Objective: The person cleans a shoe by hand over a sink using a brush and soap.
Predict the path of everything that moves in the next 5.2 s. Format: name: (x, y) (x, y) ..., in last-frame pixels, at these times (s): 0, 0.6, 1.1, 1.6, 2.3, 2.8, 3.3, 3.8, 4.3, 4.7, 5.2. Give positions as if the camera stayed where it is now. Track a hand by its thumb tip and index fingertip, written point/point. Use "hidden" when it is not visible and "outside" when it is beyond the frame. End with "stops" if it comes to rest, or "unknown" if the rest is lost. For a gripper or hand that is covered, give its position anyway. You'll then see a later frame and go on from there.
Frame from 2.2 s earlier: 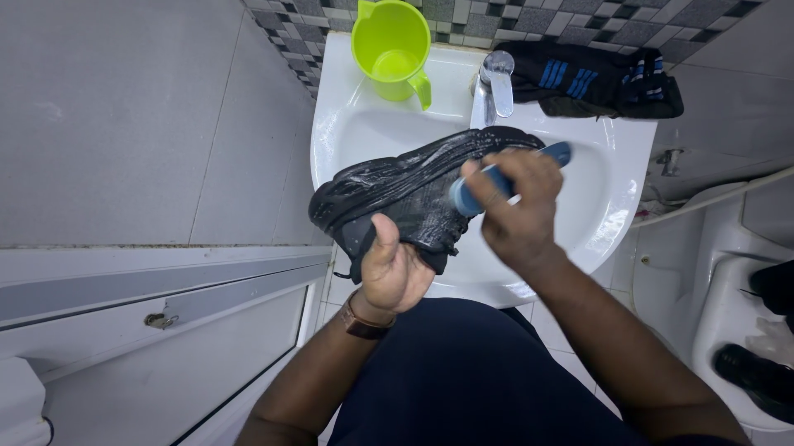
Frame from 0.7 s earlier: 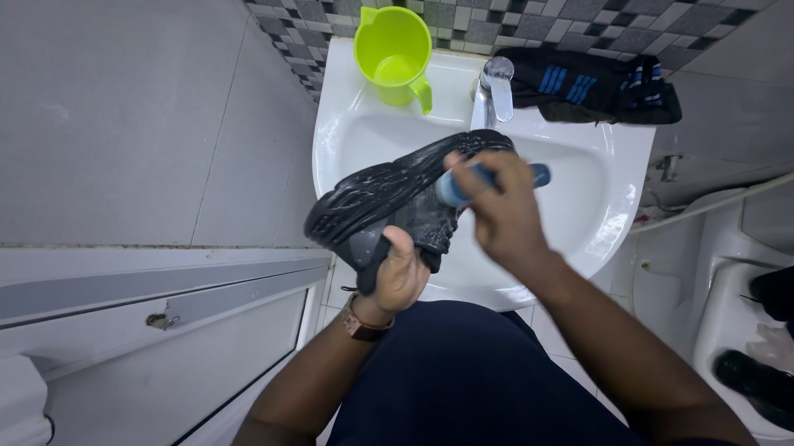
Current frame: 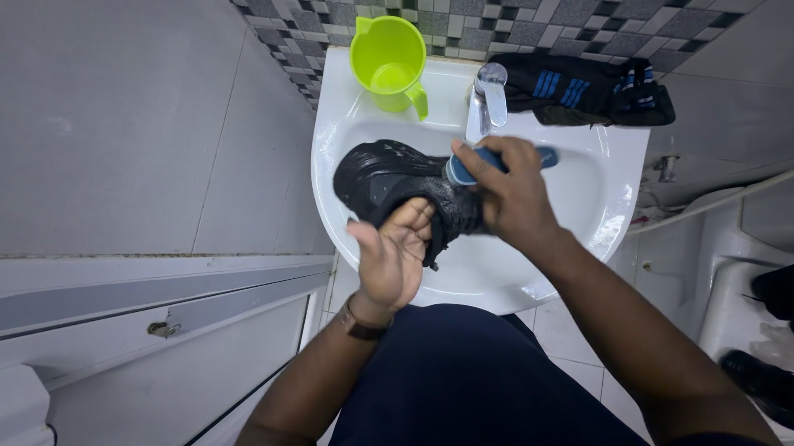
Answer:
black sneaker: (409, 186) (400, 205) (403, 202) (398, 199) (400, 193) (405, 188) (397, 182) (411, 184) (402, 194) (401, 192) (393, 195)
blue scrub brush: (496, 162) (489, 190) (481, 193) (494, 180) (525, 170) (467, 207) (545, 159) (501, 177) (514, 168) (469, 199) (481, 189)
left hand: (349, 230)/(429, 217) (385, 212)/(418, 191) (386, 221)/(426, 192) (376, 218)/(411, 182) (362, 217)/(409, 178) (350, 213)/(406, 175) (334, 208)/(391, 166) (346, 203)/(403, 165) (388, 218)/(427, 183) (412, 228)/(422, 193) (409, 231)/(412, 193)
right hand: (478, 183)/(453, 146) (469, 206)/(452, 170) (468, 206)/(441, 184) (480, 192)/(461, 157) (503, 179)/(482, 152) (455, 217)/(430, 187) (519, 166)/(509, 131) (472, 185)/(462, 141) (489, 179)/(480, 136) (461, 211)/(436, 174) (458, 208)/(434, 169)

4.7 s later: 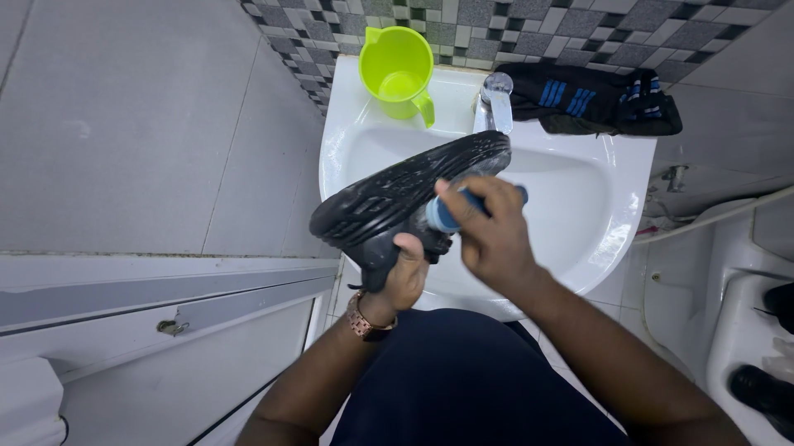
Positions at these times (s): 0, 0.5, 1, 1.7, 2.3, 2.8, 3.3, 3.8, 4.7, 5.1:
black sneaker: (404, 198) (397, 201) (399, 195) (401, 197) (397, 197) (398, 201) (399, 191) (416, 182) stops
blue scrub brush: (471, 206) (484, 197) (478, 215) (486, 212) (477, 222) (482, 211) (484, 204) (482, 209) (471, 198) (476, 207)
left hand: (415, 234)/(426, 200) (412, 237)/(415, 199) (414, 234)/(422, 202) (396, 269)/(429, 198) (385, 270)/(432, 199) (390, 273)/(429, 200) (417, 263)/(431, 218) (397, 189)/(424, 204) (392, 210)/(420, 181) (385, 209)/(419, 182)
right hand: (464, 218)/(439, 181) (461, 215)/(437, 176) (457, 233)/(435, 187) (466, 225)/(452, 178) (457, 238)/(440, 190) (460, 228)/(442, 181) (460, 219)/(441, 172) (461, 218)/(444, 178) (466, 219)/(460, 175) (464, 220)/(453, 180)

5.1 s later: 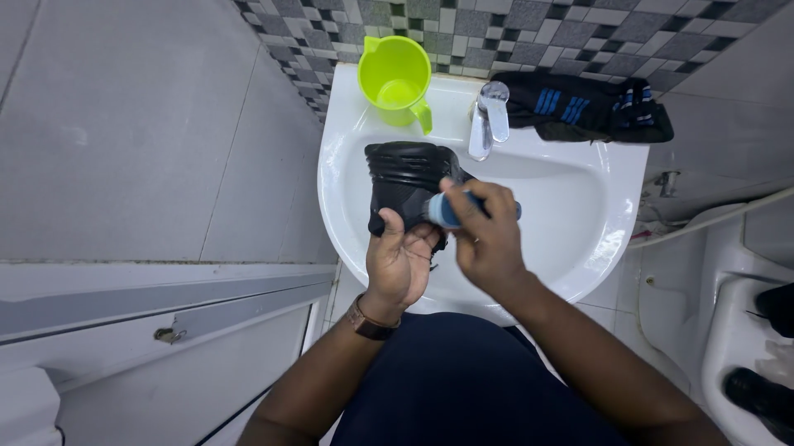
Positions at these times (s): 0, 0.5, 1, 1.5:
left hand: (380, 212)/(413, 186) (374, 212)/(411, 197) (356, 201)/(404, 189) (365, 211)/(402, 189)
right hand: (458, 222)/(446, 184) (466, 223)/(451, 183) (461, 217)/(460, 173) (454, 217)/(462, 175)

